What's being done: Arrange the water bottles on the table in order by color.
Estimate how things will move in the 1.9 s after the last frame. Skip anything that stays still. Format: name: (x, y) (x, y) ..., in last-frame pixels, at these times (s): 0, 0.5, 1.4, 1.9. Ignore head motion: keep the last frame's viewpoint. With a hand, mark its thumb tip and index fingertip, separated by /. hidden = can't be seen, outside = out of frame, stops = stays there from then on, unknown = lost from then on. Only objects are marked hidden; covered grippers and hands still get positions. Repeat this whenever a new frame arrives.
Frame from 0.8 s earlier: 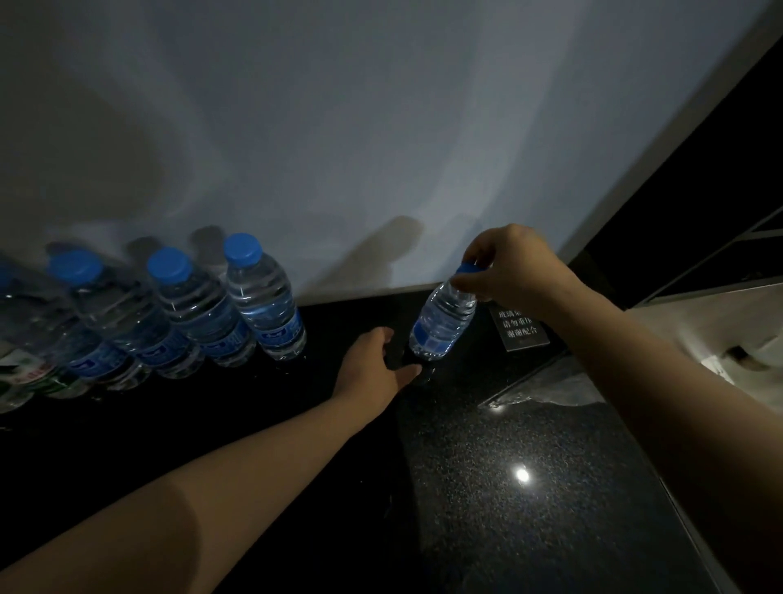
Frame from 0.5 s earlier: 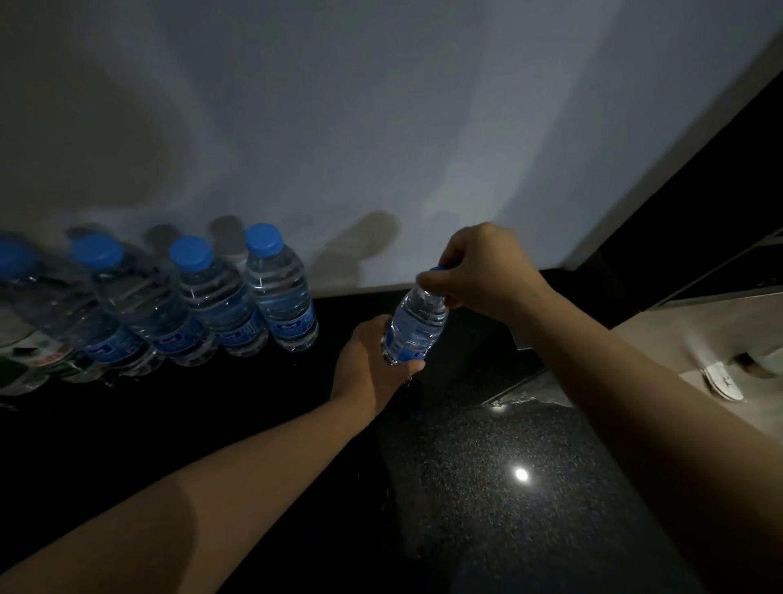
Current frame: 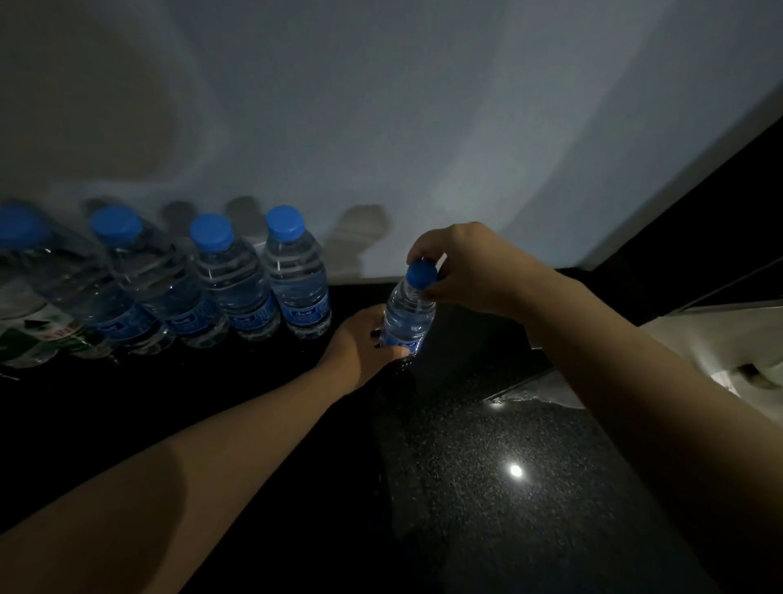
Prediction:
small water bottle with blue cap: (409, 311) (397, 307) (350, 290) (349, 289)
left hand: (404, 350)/(401, 314) (390, 348)/(383, 328) (356, 358)/(339, 322) (352, 352)/(337, 318)
right hand: (424, 286)/(412, 260) (402, 282)/(409, 263) (367, 265)/(348, 238) (364, 265)/(347, 227)

